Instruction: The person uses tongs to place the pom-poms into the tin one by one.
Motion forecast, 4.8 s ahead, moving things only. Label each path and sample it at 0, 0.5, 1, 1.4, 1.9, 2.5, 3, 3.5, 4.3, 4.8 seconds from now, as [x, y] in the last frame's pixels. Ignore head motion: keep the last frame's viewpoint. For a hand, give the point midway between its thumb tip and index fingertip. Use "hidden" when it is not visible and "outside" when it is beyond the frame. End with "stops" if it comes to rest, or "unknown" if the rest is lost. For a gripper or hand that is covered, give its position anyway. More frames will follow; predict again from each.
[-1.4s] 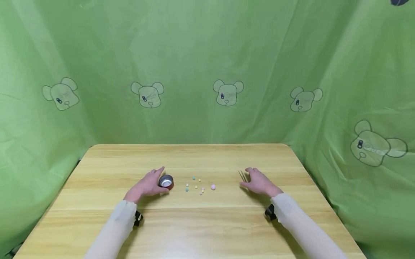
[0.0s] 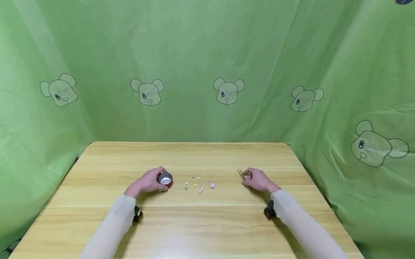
metal tweezers: [244, 180] [244, 180] [244, 179] [239, 179] [233, 181] [230, 182] [225, 184] stops
right hand: [252, 177] [252, 178] [252, 178] [248, 180] [243, 182] [239, 183] [233, 185] stops

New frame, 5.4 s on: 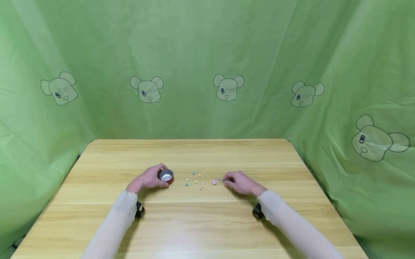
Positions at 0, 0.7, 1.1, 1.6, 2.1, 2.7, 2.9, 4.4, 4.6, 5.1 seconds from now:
metal tweezers: [224, 181] [224, 181] [224, 180] [223, 177] [220, 173] [210, 169] [207, 169] [179, 171] stops
large pink pom-pom: [215, 182] [215, 183] [215, 182] [214, 179] [210, 175] [200, 171] [197, 170] [170, 173] stops
right hand: [234, 181] [234, 182] [234, 181] [234, 178] [229, 173] [220, 170] [217, 169] [190, 170] stops

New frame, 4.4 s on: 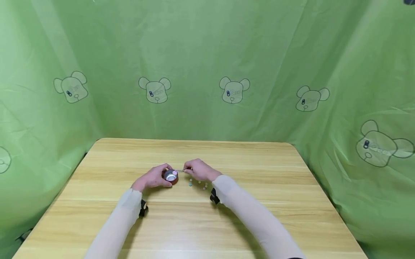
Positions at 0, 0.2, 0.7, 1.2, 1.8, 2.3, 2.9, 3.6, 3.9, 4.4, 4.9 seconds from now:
metal tweezers: [184, 170] [184, 171] [183, 170] [183, 170] [205, 172] [204, 169] [180, 172] [184, 173] [186, 172] [190, 170] [213, 175]
large pink pom-pom: [174, 173] [174, 173] [173, 172] [173, 173] [196, 175] [193, 172] [171, 176] [174, 176] [175, 175] [172, 178] [172, 178]
right hand: [195, 170] [194, 170] [193, 170] [194, 170] [216, 172] [214, 170] [192, 173] [196, 173] [198, 172] [203, 170] [221, 176]

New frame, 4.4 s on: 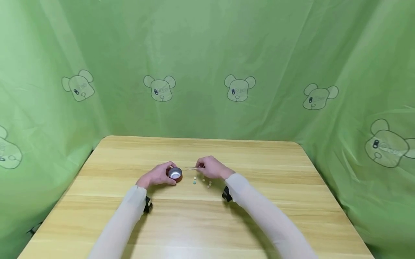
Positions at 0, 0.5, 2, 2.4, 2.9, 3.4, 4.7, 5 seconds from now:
metal tweezers: [195, 168] [217, 174] [220, 179] [219, 179] [220, 180] [221, 177] [201, 167] [193, 168]
small pink pom-pom: [210, 182] [210, 182] [210, 182] [210, 181] [211, 181] [212, 178] [192, 168] [184, 170]
right hand: [207, 169] [225, 175] [230, 180] [230, 180] [230, 180] [231, 178] [211, 167] [203, 169]

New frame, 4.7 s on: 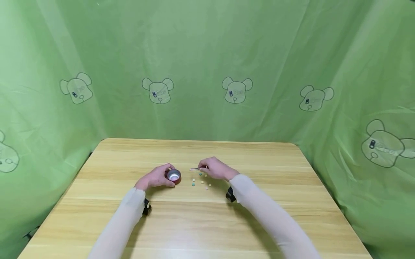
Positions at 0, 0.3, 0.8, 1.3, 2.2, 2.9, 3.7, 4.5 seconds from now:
metal tweezers: [200, 169] [191, 170] [185, 173] [183, 172] [214, 174] [219, 181] [219, 182] [219, 179]
small pink pom-pom: [191, 170] [182, 172] [176, 174] [174, 175] hidden hidden hidden hidden
right hand: [209, 169] [201, 170] [195, 173] [195, 172] [223, 175] [230, 182] [228, 183] [228, 180]

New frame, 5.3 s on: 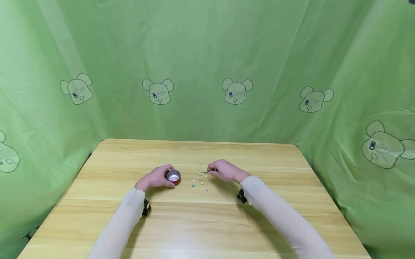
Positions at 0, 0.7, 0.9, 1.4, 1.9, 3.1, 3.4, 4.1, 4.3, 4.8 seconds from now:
metal tweezers: [209, 172] [191, 170] [188, 171] [185, 173] [183, 173] [213, 175] [216, 179] [216, 184] stops
small pale yellow pom-pom: [200, 174] [182, 172] [179, 173] [176, 175] [174, 176] hidden hidden hidden hidden hidden
right hand: [218, 172] [201, 171] [198, 172] [195, 173] [195, 173] [221, 176] [225, 180] [226, 186] stops

